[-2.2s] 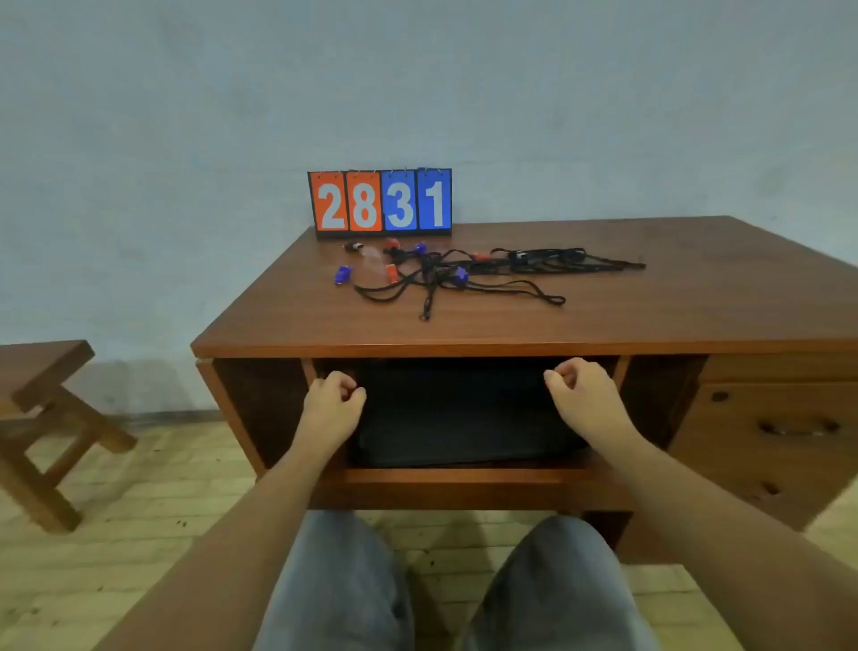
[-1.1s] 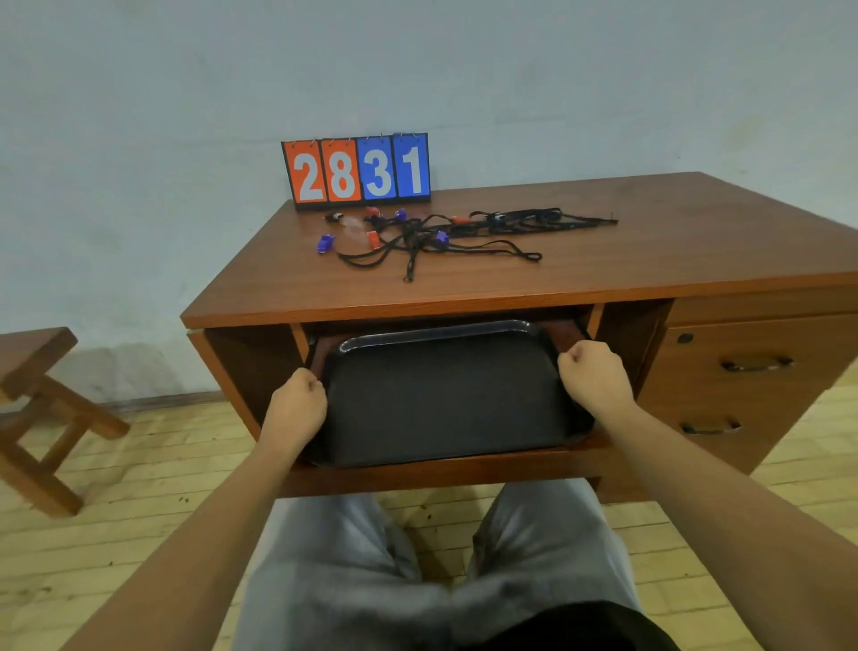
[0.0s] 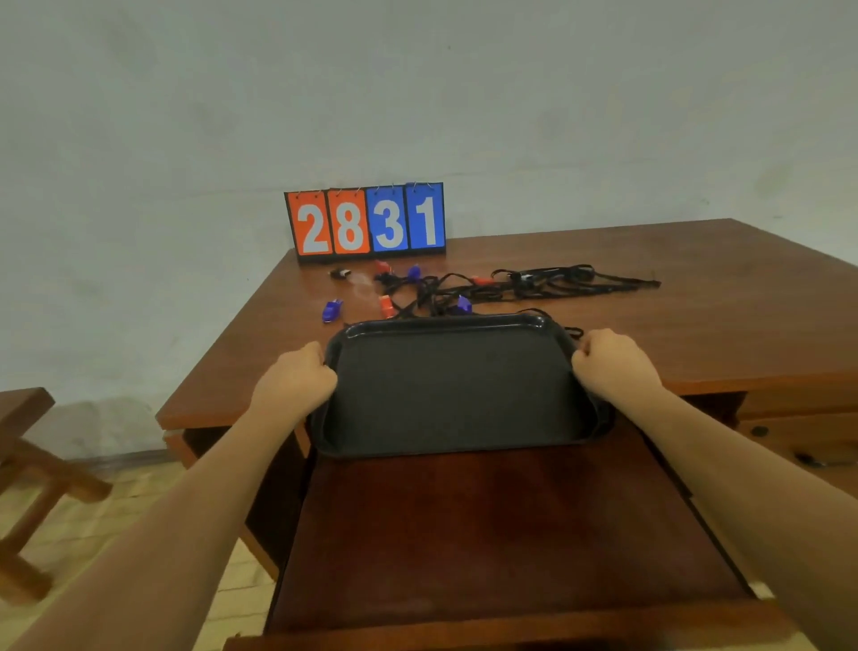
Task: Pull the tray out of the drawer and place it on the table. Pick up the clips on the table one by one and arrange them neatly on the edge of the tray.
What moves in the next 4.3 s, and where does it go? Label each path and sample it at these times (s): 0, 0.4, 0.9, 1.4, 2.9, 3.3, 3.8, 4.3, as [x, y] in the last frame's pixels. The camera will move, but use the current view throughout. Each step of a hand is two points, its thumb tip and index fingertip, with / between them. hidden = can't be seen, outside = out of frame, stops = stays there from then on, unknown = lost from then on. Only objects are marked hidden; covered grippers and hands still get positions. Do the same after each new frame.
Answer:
black plastic tray: [456, 384] [446, 359] [438, 353] stops
blue whistle: [464, 305] [464, 305] [464, 305] hidden [368, 327] [364, 323] [357, 322] [351, 321]
blue whistle: [331, 310] [331, 310] [331, 310] [334, 305] [325, 291] [327, 291] [328, 290] [333, 286]
left hand: [321, 367]/[324, 370] [327, 344]/[324, 350] [332, 295]/[324, 288] [332, 303]/[329, 289] [316, 289]/[316, 279] [317, 289]/[318, 280] [318, 288]/[319, 280] [321, 282]/[323, 273]
right hand: [584, 354]/[583, 366] [560, 330]/[562, 339] [476, 283]/[484, 287] [449, 294]/[460, 295] [355, 334]/[351, 315] [357, 324]/[346, 310] [351, 324]/[347, 307] [338, 320]/[348, 303]

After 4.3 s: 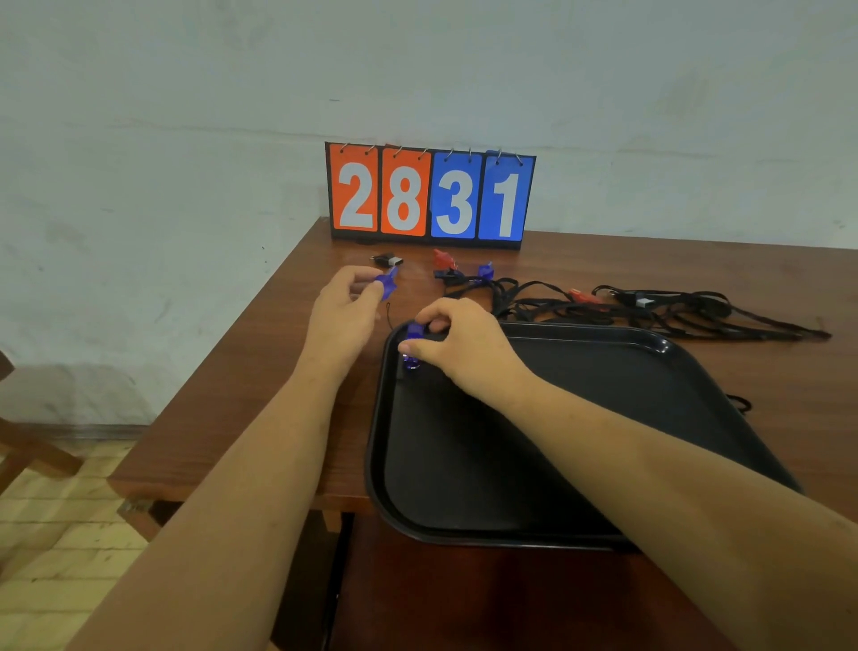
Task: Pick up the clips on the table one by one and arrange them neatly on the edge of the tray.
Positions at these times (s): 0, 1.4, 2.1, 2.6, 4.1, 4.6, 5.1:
blue whistle: [386, 283] [450, 354] [447, 345] stops
blue whistle: [485, 271] [485, 271] [485, 271] [485, 271] [405, 235] [372, 275] [388, 289]
red whistle: [455, 312] [455, 312] [455, 312] [455, 312] [455, 312] [433, 289] [409, 265]
red whistle: [445, 260] [445, 260] [445, 260] [445, 260] [405, 264] [390, 253] hidden
left hand: [377, 281]/[381, 267] [394, 316]/[403, 323] [393, 315]/[401, 324] [387, 272]/[382, 251] [398, 230]/[417, 238] [392, 245]/[398, 254] [397, 228]/[417, 260]
right hand: [400, 344]/[413, 316] [435, 344]/[440, 341] [452, 332]/[444, 321] [503, 266]/[503, 254] [418, 232]/[425, 223] [435, 306]/[460, 312] [406, 240]/[415, 238]

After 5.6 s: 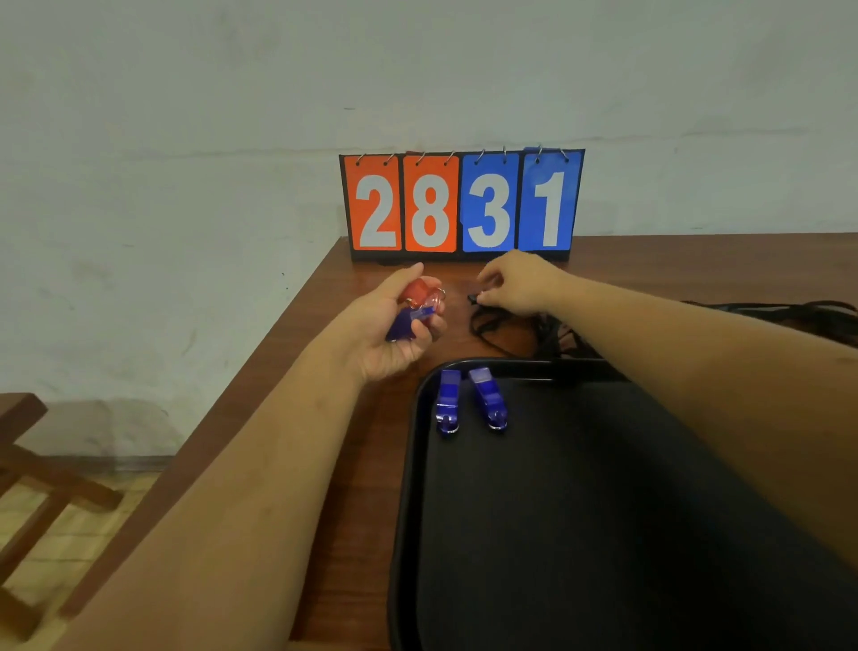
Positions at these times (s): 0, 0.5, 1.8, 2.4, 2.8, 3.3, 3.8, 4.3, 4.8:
blue whistle: [409, 321] [403, 322] [418, 330] [390, 377] [365, 411] [378, 414] [388, 418] [398, 445] [385, 438]
red whistle: hidden hidden [675, 290] [650, 364] [573, 417] [556, 427] [580, 477] stops
red whistle: [420, 293] [413, 298] [441, 313] [405, 350] [377, 383] [392, 382] [403, 387] [416, 406] [406, 389]
black whistle: [479, 298] [414, 258] [434, 293] [395, 329] [368, 360] [383, 360] [396, 364] [422, 377] [530, 310]
left hand: [430, 270]/[439, 302] [410, 286]/[440, 297] [436, 277]/[447, 297] [394, 305]/[406, 329] [367, 338]/[385, 357] [381, 337]/[399, 354] [399, 328]/[413, 340] [408, 341]/[437, 338] [402, 333]/[419, 340]
right hand: [475, 299]/[478, 282] [417, 261]/[417, 245] [666, 297]/[670, 273] [595, 371]/[604, 337] [542, 397]/[531, 375] [524, 397]/[519, 377] [481, 359]/[487, 319] [429, 372]/[421, 335] [536, 312]/[536, 295]

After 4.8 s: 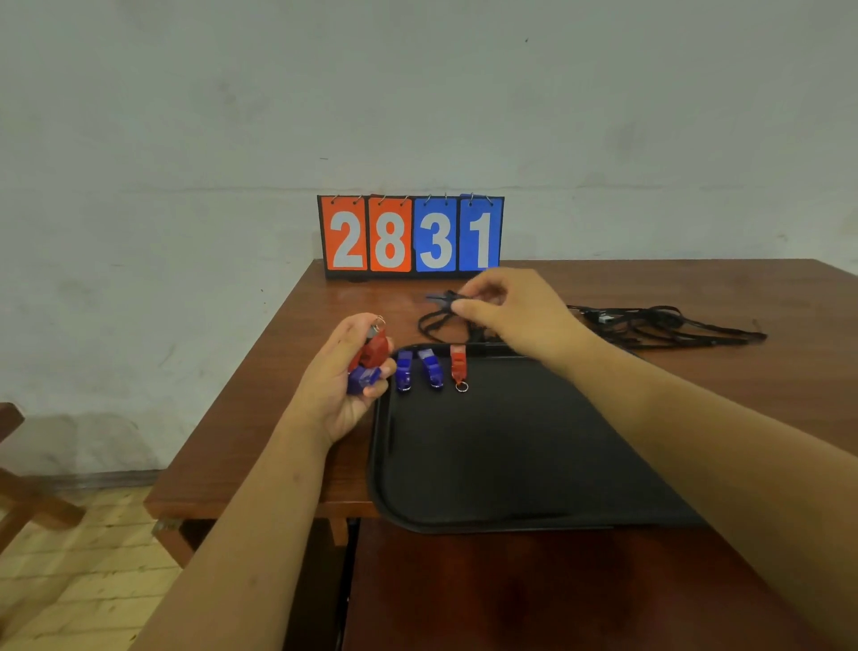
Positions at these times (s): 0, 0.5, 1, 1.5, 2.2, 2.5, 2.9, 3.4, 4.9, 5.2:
red whistle: [375, 350] [376, 350] [377, 351] [380, 348] [394, 349] [434, 326] [529, 357] [516, 367] stops
black whistle: [448, 301] [503, 361] [489, 365] stops
black whistle: hidden hidden hidden [374, 330] [381, 330] [381, 344] [377, 341] [379, 341] [557, 344] [551, 362]
left hand: [373, 316]/[383, 324] [378, 323]/[387, 323] [380, 324]/[386, 324] [380, 338]/[391, 312] [386, 332]/[394, 328] [381, 333]/[390, 331] [379, 334]/[384, 329] [380, 335]/[386, 330] [360, 319]/[370, 347] [360, 314]/[380, 343]
right hand: [452, 303]/[454, 294] [497, 371]/[499, 349] [489, 359]/[487, 348] [473, 340]/[477, 327] [398, 345]/[394, 331] [441, 322]/[446, 313] [529, 355]/[531, 338] [519, 369]/[511, 357] [554, 324]/[550, 330] [538, 356]/[544, 351]

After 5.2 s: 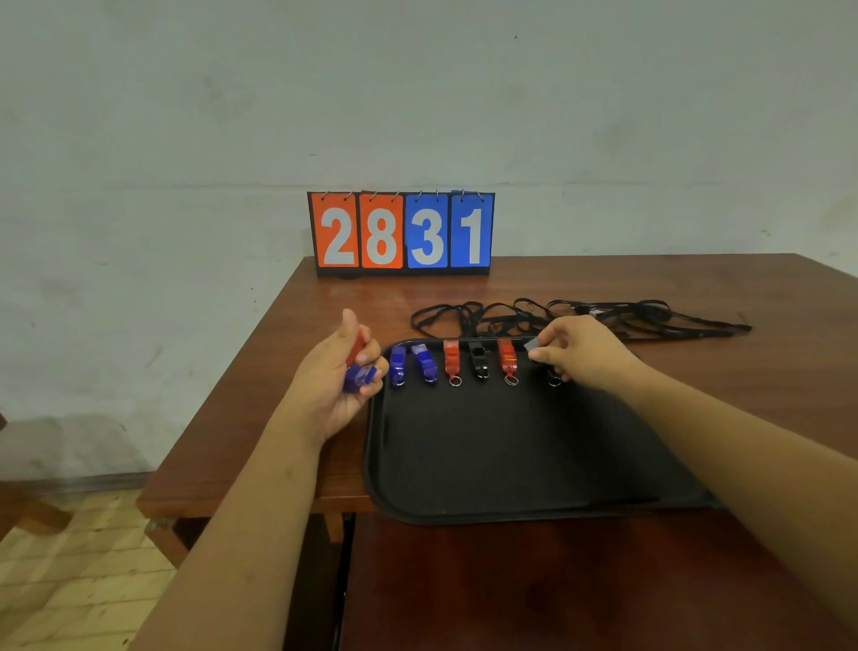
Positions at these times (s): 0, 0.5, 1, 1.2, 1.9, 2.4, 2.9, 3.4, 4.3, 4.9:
blue whistle: [358, 377] [359, 376] [358, 376] [357, 377] [357, 383] [346, 354] [357, 342] [369, 339] [586, 360] [596, 366]
red whistle: [355, 348] [357, 347] [357, 345] [354, 346] [386, 340] [561, 339] [555, 356] [553, 358] [564, 357] [571, 356]
left hand: [354, 309]/[374, 338] [355, 310]/[385, 333] [353, 309]/[382, 334] [351, 308]/[382, 337] [377, 321]/[392, 341] [346, 309]/[356, 318] [363, 321]/[365, 309] [361, 315]/[380, 311] [577, 326]/[562, 342] [379, 362]/[378, 366]
right hand: [530, 350]/[536, 345] [533, 358]/[528, 343] [533, 353]/[530, 341] [528, 350]/[527, 337] [386, 346]/[380, 329] [553, 325]/[560, 311] [550, 350]/[553, 344] [544, 338]/[555, 321] [609, 348]/[603, 337] [590, 361]/[596, 359]

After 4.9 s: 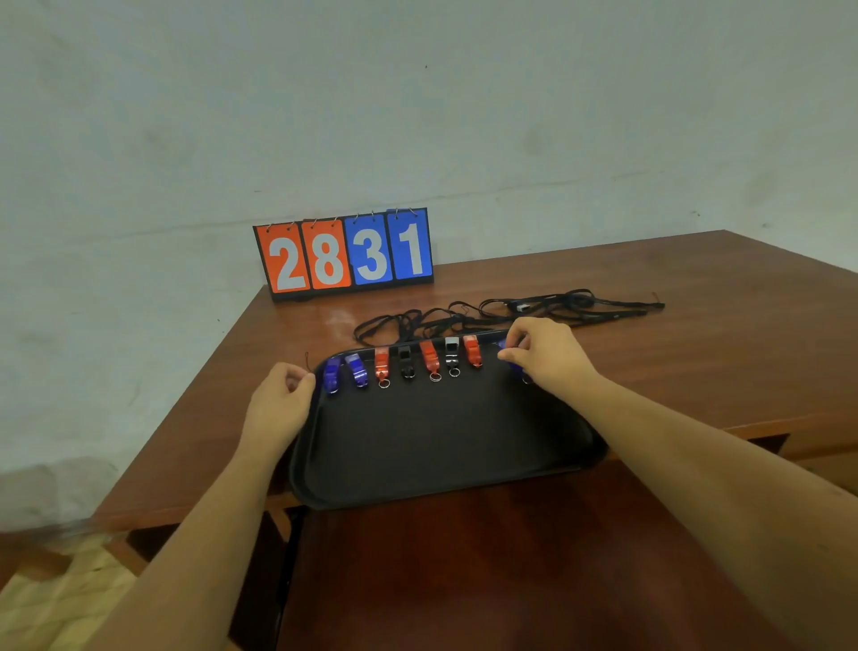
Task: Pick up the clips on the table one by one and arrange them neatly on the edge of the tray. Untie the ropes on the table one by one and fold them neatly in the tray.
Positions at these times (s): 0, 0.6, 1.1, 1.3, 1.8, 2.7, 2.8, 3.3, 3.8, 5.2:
black whistle: [519, 306] [519, 306] [519, 306] [517, 304] [505, 283] [536, 351] stops
black lanyard cord: hidden hidden hidden hidden hidden hidden hidden [578, 309] [549, 301] [466, 182]
left hand: [310, 374]/[311, 378] [309, 379]/[311, 378] [318, 361]/[332, 359] [319, 364]/[336, 361] [320, 362]/[336, 362] [316, 365]/[330, 365] [317, 365]/[330, 364] [317, 364]/[331, 364] [319, 364]/[333, 364] [470, 266]/[460, 239]
right hand: [499, 352]/[505, 349] [496, 343]/[488, 332] [528, 295]/[529, 288] [509, 304]/[525, 308] [506, 281]/[511, 274] [526, 338]/[528, 338] [534, 339]/[528, 335] [537, 342]/[520, 326] [536, 314]/[532, 299] [453, 154]/[446, 162]

